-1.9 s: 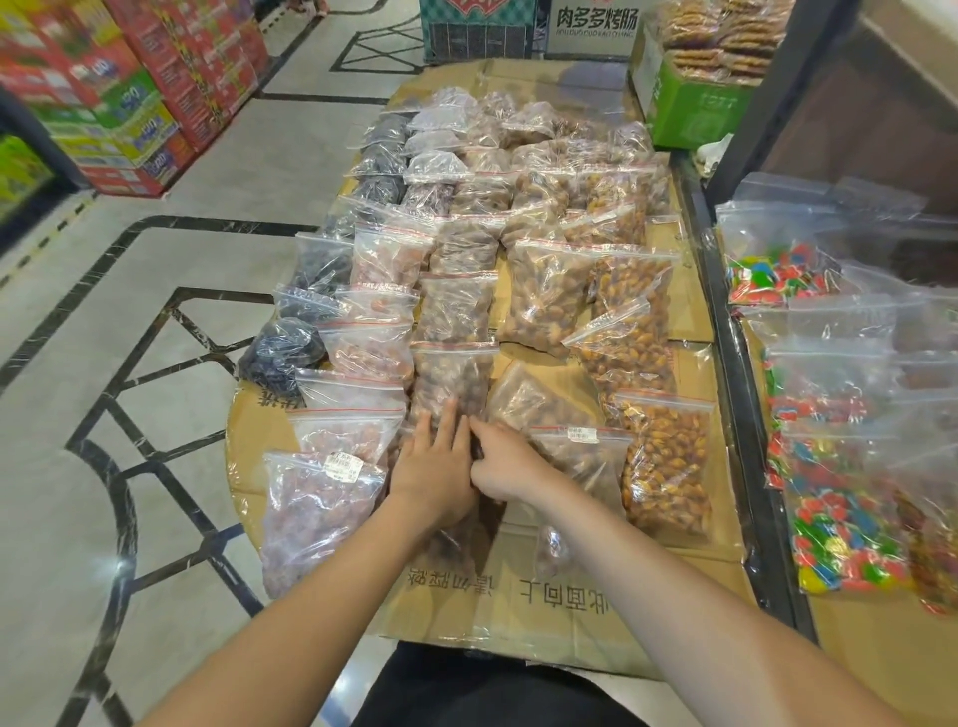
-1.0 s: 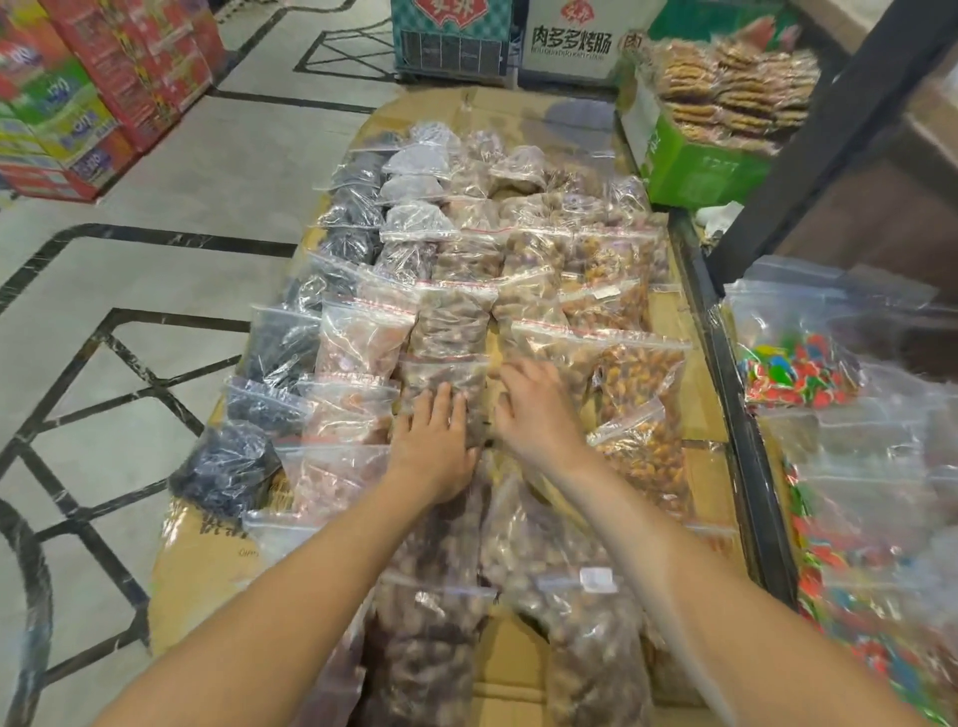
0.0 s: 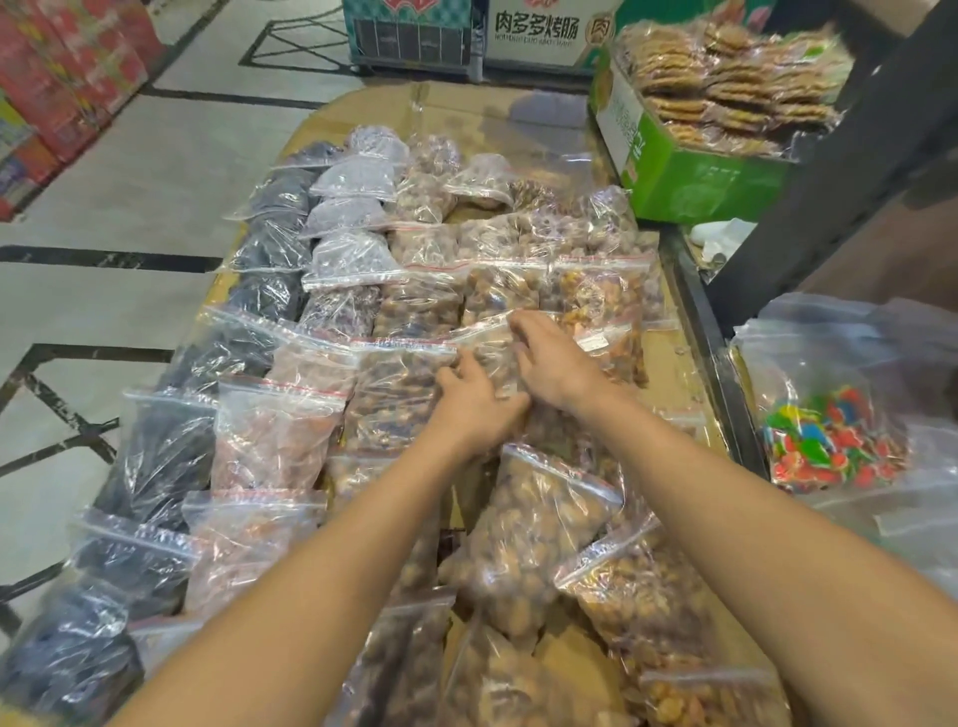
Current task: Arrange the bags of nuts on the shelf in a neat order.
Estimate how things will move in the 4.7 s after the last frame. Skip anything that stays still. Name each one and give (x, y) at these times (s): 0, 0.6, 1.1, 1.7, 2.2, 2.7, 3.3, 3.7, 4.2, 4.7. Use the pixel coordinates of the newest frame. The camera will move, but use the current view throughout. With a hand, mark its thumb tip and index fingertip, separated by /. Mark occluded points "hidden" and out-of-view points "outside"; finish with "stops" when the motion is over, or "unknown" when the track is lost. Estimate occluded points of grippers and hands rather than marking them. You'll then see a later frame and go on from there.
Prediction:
clear zip bag of tan nuts: (497, 360) (507, 378) (500, 382) (500, 386) stops
clear zip bag of tan nuts: (531, 532) (531, 532) (531, 532) (531, 532) (524, 532) (500, 527) (500, 539) (498, 535) (502, 561) (502, 561)
left hand: (524, 395)/(465, 354) (511, 425)/(483, 342) (493, 420)/(480, 376) (486, 418)/(486, 392) (524, 536)/(497, 501) (506, 545)/(457, 476) (494, 571)/(491, 530) (476, 600)/(490, 527) outside outside/(498, 726)
right hand: (512, 345)/(506, 324) (508, 374)/(531, 361) (516, 362)/(530, 341) (533, 373)/(529, 359) (547, 520)/(566, 495) (520, 513)/(546, 484) (521, 526)/(546, 509) (512, 588)/(520, 521) outside/(540, 671) outside/(548, 681)

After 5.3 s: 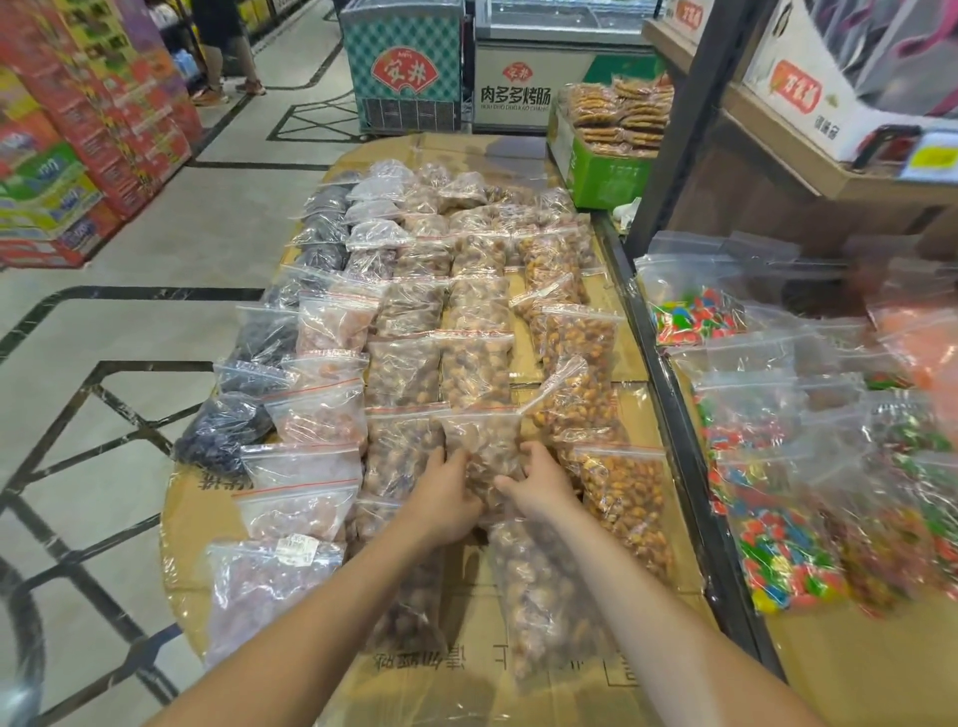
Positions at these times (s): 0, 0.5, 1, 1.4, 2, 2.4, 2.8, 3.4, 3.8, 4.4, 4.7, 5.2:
bag of tan nuts with white label: (546, 592) (546, 592) (546, 592) (546, 592) (526, 572) (505, 567) (493, 573) (501, 590) (469, 600) stops
left hand: (473, 495)/(470, 453) (461, 498)/(467, 448) (458, 499)/(470, 441) (492, 527)/(495, 481) (527, 582)/(475, 513) (477, 585)/(489, 523) (493, 594)/(483, 557) (494, 576)/(479, 551) (497, 512)/(488, 459) (510, 382)/(494, 389) (505, 373)/(488, 344) (542, 300)/(530, 299)
right hand: (496, 478)/(518, 444) (497, 476)/(515, 443) (492, 479)/(504, 443) (550, 484)/(543, 471) (531, 552)/(539, 539) (514, 553)/(523, 533) (506, 559)/(521, 531) (503, 551)/(525, 531) (497, 507)/(502, 454) (560, 417)/(553, 387) (561, 393)/(557, 371) (578, 299)/(575, 287)

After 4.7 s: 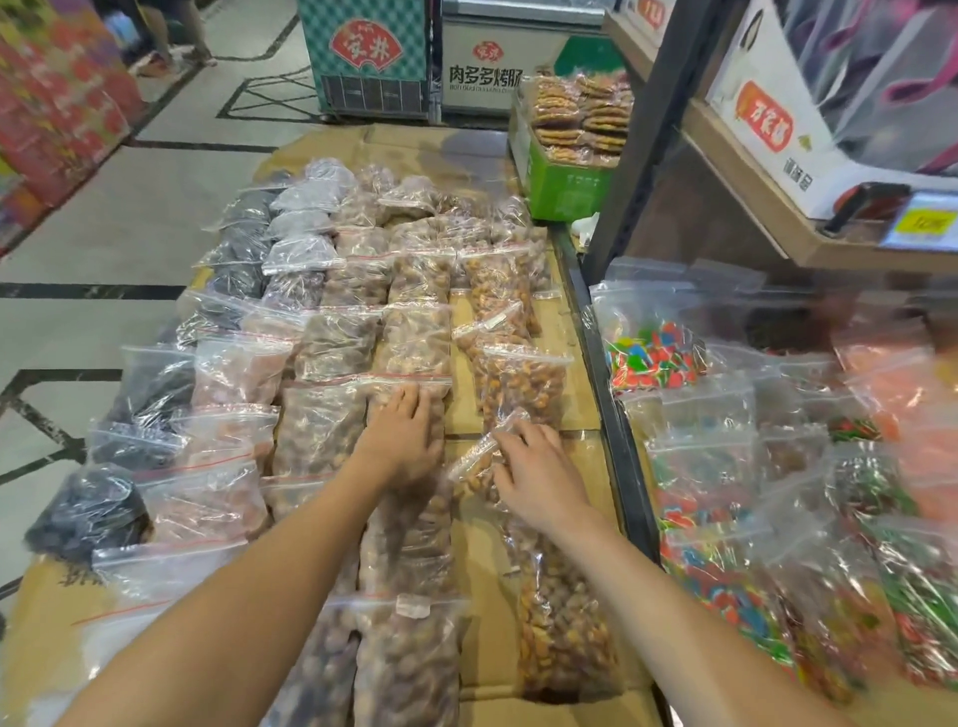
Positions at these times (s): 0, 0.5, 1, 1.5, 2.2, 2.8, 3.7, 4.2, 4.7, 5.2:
clear zip bag of almonds: (519, 387) (519, 387) (519, 387) (519, 387) (519, 387) (519, 387) (517, 399) (519, 415) (490, 417) (492, 424)
left hand: (438, 430)/(421, 391) (482, 344)/(471, 339) (503, 343)/(494, 336) (508, 314)/(481, 303) (489, 352)/(489, 331) (499, 349)/(484, 344) (503, 355)/(486, 345) (508, 419)/(488, 389) (505, 443)/(481, 427) (503, 455)/(476, 440)
right hand: (498, 460)/(496, 429) (523, 342)/(521, 325) (520, 339)/(529, 341) (503, 315)/(508, 308) (504, 351)/(512, 336) (499, 361)/(516, 354) (513, 356)/(511, 353) (540, 408)/(542, 419) (514, 440)/(518, 422) (515, 455)/(528, 431)

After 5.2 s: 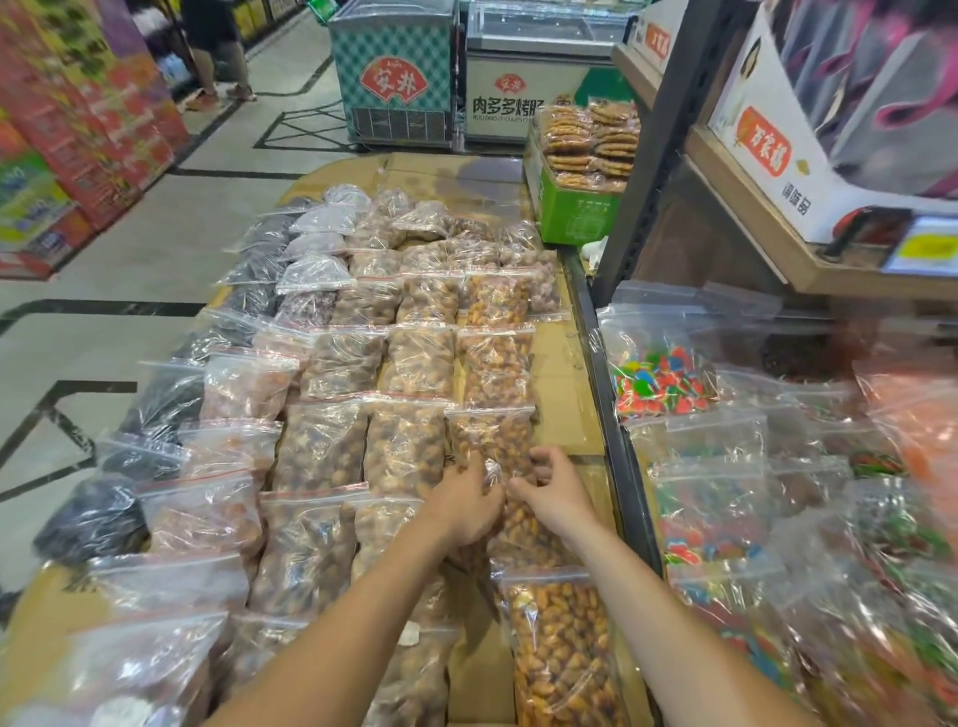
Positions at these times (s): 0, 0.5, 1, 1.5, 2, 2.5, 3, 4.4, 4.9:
clear zip bag of almonds: (524, 537) (491, 512) (496, 528) (522, 559) (504, 561) (506, 560) (505, 557) (500, 577) (500, 577)
clear zip bag of almonds: (561, 652) (561, 652) (561, 652) (561, 652) (561, 652) (561, 652) (561, 652) (536, 690) (521, 661)
left hand: (500, 479)/(475, 462) (489, 590)/(474, 555) (523, 581)/(473, 564) (527, 618)/(484, 553) (487, 613)/(473, 552) (496, 612)/(481, 540) (495, 605)/(488, 540) outside/(527, 700) outside
right hand: (513, 479)/(528, 455) (516, 513)/(537, 500) (532, 557)/(553, 552) (534, 587)/(541, 574) (526, 574)/(545, 544) (528, 573)/(544, 549) (514, 580)/(521, 532) outside/(591, 667) outside/(551, 696)

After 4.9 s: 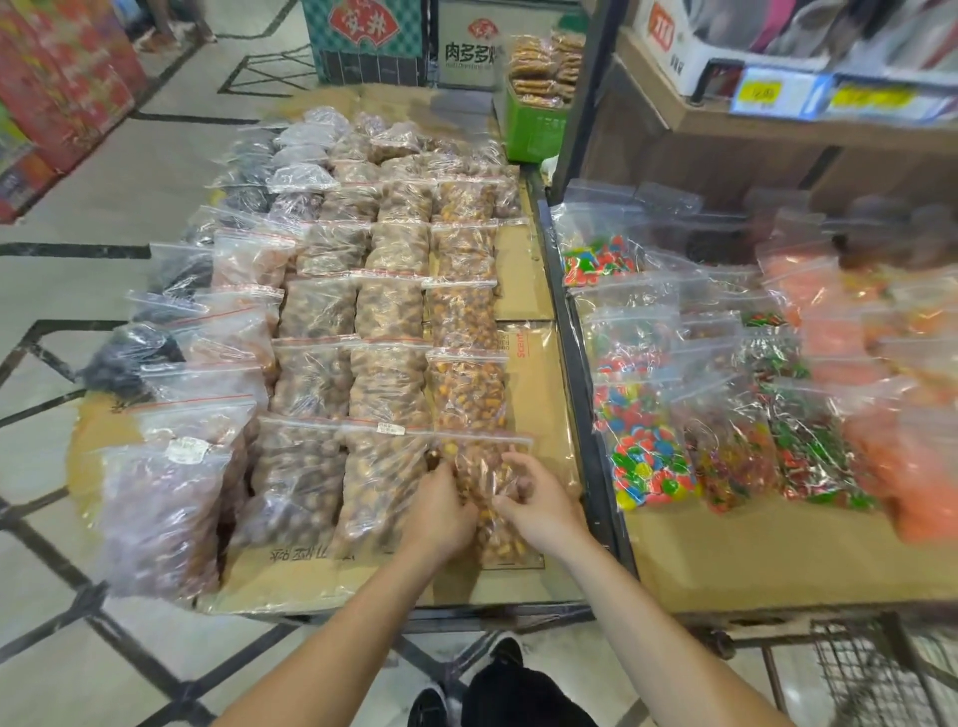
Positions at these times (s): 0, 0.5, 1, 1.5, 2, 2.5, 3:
clear zip bag of almonds: (489, 498) (482, 488) (473, 477) (472, 482) stops
left hand: (471, 502)/(469, 477) (481, 484)/(462, 440) (472, 520)/(455, 456) (463, 505)/(464, 460) (462, 503)/(462, 459) (450, 496)/(447, 450) (418, 496)/(406, 459)
right hand: (500, 497)/(505, 457) (486, 492)/(509, 441) (488, 491)/(496, 456) (484, 482)/(490, 449) (489, 489)/(503, 448) (480, 486)/(491, 448) (453, 504)/(463, 457)

